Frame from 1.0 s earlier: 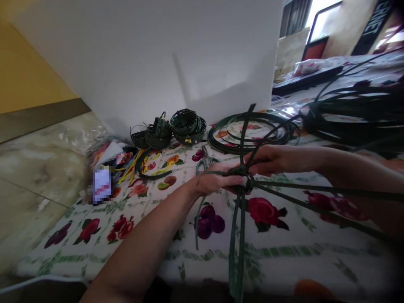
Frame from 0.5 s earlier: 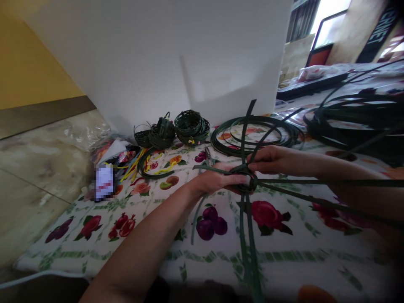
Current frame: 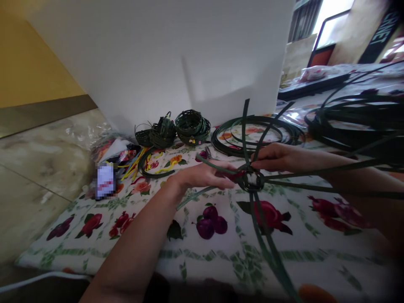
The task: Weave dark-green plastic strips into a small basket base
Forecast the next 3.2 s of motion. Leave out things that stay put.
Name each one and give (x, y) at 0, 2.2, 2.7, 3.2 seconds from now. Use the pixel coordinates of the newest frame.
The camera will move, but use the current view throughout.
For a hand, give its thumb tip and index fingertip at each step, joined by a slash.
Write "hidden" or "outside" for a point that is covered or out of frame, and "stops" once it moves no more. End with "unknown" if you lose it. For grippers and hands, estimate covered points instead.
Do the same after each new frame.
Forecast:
dark-green woven strip basket base: (251, 179) (249, 193) (257, 193) (251, 196)
left hand: (240, 188)/(241, 177) (248, 173)/(243, 181) (258, 183)/(252, 184) (259, 179)/(250, 184)
right hand: (251, 169)/(268, 173) (247, 178)/(259, 182) (252, 176)/(261, 183) (255, 183)/(252, 188)

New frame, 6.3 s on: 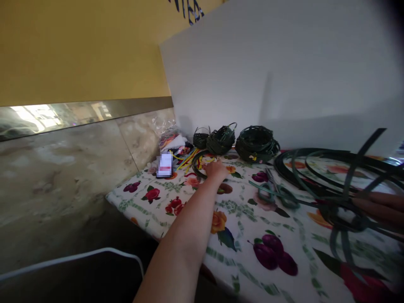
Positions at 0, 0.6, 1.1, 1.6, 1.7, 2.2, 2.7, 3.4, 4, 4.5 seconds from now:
dark-green woven strip basket base: hidden hidden (336, 217) (338, 217) (340, 215) (335, 219) (332, 227) (334, 228) (342, 229) (338, 231)
small cream clip: hidden hidden hidden hidden hidden (273, 159) hidden hidden (339, 188) (335, 192)
left hand: (224, 167)/(221, 165) (215, 163)/(218, 161) (229, 156)/(229, 154) unknown

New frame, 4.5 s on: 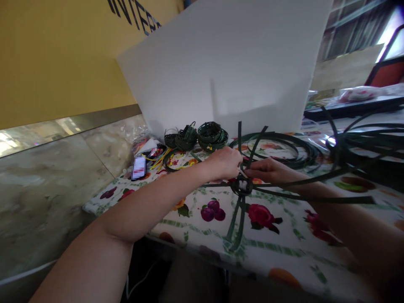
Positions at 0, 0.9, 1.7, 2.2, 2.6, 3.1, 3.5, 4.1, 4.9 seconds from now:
dark-green woven strip basket base: (242, 185) (243, 183) (246, 179) (247, 186) (248, 192) (260, 197) (261, 197) (252, 194) (238, 186)
small cream clip: (242, 162) hidden hidden hidden (248, 175) (253, 180) (252, 180) (248, 179) hidden
left hand: (235, 168)/(236, 171) (244, 163)/(245, 166) (247, 155)/(250, 158) (170, 107)/(172, 115) (215, 151)/(214, 150) (246, 178)/(248, 174) (248, 180)/(247, 177) (244, 174)/(241, 175) (241, 168)/(235, 169)

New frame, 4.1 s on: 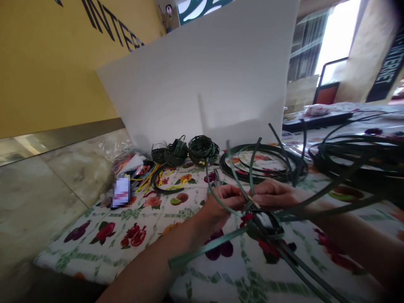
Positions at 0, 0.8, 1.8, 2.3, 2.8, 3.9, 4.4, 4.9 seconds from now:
dark-green woven strip basket base: (264, 222) (245, 212) (241, 210) (246, 203) (251, 192) (255, 196) (248, 213) (245, 230)
left hand: (252, 199)/(245, 197) (246, 190)/(236, 189) (248, 200)/(234, 193) (248, 194)/(238, 190) (246, 193)/(248, 192) (246, 196)/(244, 201) (247, 196)/(239, 200) (243, 205)/(235, 209)
right hand: (253, 201)/(270, 208) (241, 194)/(259, 202) (240, 190)/(242, 193) (244, 185)/(248, 192) unknown

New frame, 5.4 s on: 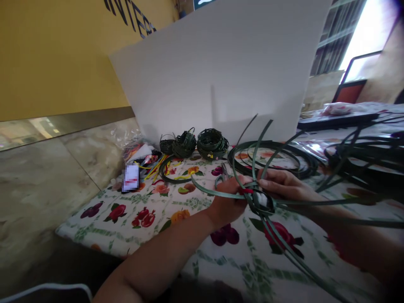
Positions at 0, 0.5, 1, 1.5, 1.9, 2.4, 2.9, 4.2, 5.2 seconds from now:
dark-green woven strip basket base: (260, 200) (255, 200) (263, 219) (255, 215) (249, 206) (250, 198) (252, 198) (244, 184) (246, 187)
left hand: (254, 192)/(253, 192) (262, 190)/(250, 192) (252, 187)/(253, 193) (261, 206)/(255, 199) (257, 198)/(250, 192) (249, 187)/(245, 184) (252, 189)/(250, 187) (247, 176)/(242, 172) (248, 175)/(243, 177)
right hand: (258, 182)/(264, 189) (254, 183)/(257, 190) (257, 201)/(269, 207) (262, 171)/(265, 178) (266, 175)/(271, 181) (258, 182)/(257, 181) (261, 182)/(254, 179) (252, 179)/(246, 175) (255, 182)/(248, 173)

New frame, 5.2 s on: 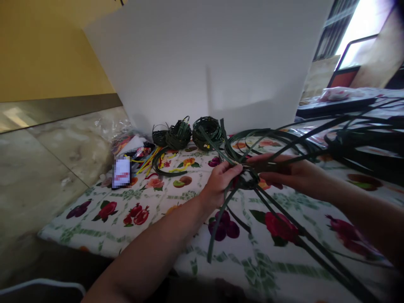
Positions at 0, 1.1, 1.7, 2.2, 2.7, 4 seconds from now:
left hand: (250, 165)/(243, 167) (249, 166)/(247, 171) (250, 164)/(243, 171) (246, 165)/(245, 168) (246, 164)/(243, 170) (243, 168)/(251, 170)
right hand: (258, 172)/(248, 162) (250, 175)/(248, 176) (254, 169)/(245, 166) (250, 172)/(249, 177) (247, 175)/(244, 175) (256, 174)/(249, 174)

